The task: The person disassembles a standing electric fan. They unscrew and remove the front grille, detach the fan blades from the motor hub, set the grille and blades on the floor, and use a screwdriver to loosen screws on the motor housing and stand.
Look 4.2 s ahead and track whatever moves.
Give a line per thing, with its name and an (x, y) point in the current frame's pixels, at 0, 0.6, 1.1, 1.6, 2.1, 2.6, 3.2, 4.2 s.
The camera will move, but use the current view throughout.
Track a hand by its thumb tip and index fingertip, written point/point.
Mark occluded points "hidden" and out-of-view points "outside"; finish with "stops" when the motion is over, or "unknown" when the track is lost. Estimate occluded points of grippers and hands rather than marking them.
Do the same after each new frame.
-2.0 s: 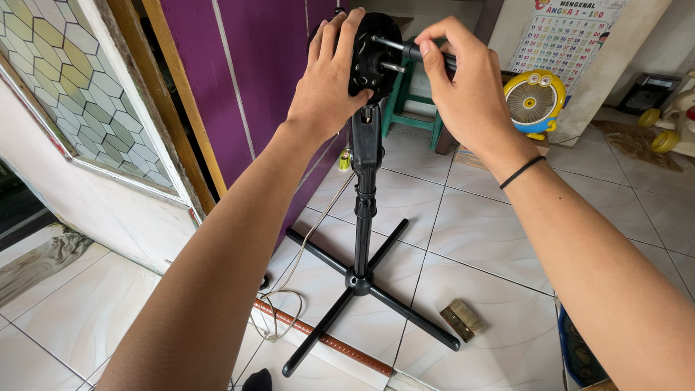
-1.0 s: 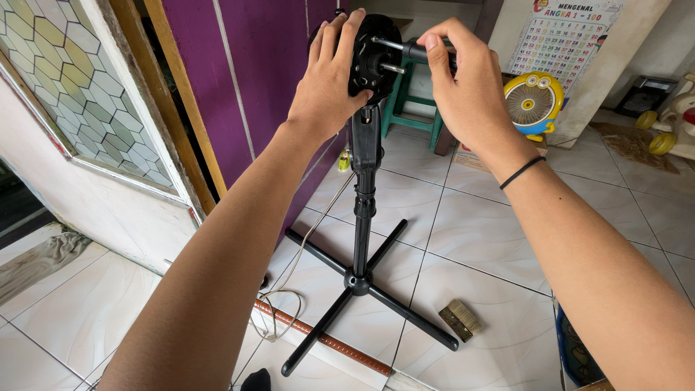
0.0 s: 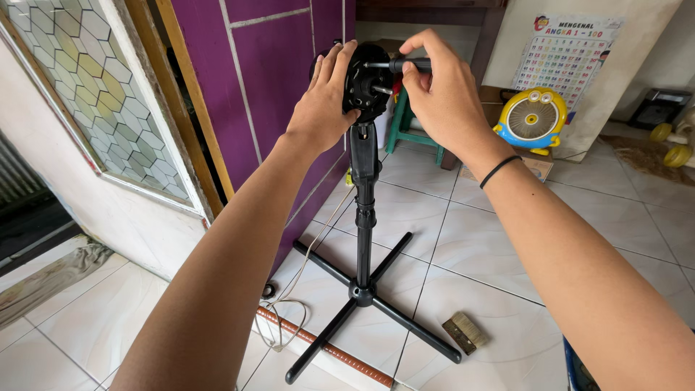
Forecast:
black-handled screwdriver: (408, 66) (406, 74) (408, 81) (409, 73) (408, 82) stops
right hand: (406, 68)/(408, 58) (408, 66)/(406, 70) (409, 74)/(412, 75) (411, 69)/(414, 66) (410, 76)/(413, 75) stops

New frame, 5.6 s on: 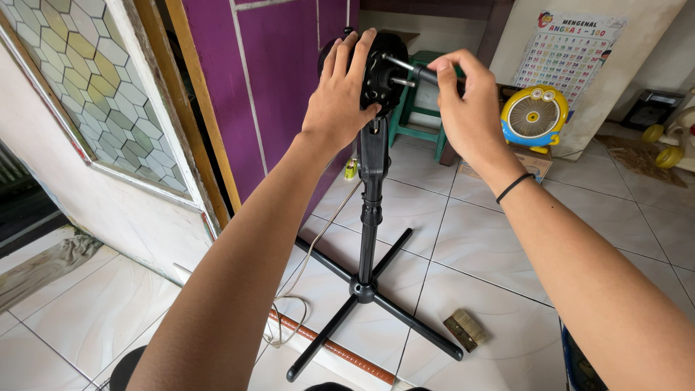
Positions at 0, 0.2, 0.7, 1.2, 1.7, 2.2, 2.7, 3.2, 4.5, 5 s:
right hand: (436, 66)/(431, 75) (431, 75)/(435, 68) (439, 64)/(434, 71) (438, 50)/(442, 50) (431, 80)/(435, 70) (440, 71)/(429, 74) (439, 76)/(444, 67) (431, 81)/(428, 73) (439, 86)/(438, 75) (443, 77)/(443, 65)

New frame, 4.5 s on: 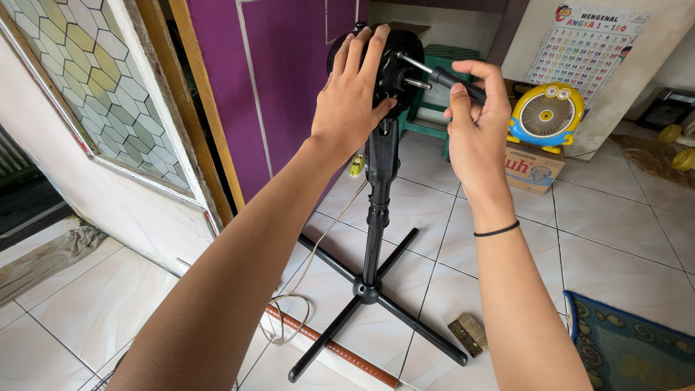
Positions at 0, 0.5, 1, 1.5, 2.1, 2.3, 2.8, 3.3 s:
right hand: (455, 87)/(454, 74) (460, 76)/(460, 63) (454, 83)/(444, 73) (455, 84)/(451, 62) (450, 83)/(448, 70) (455, 78)/(439, 75) (449, 89)/(448, 66) (454, 77)/(441, 69)

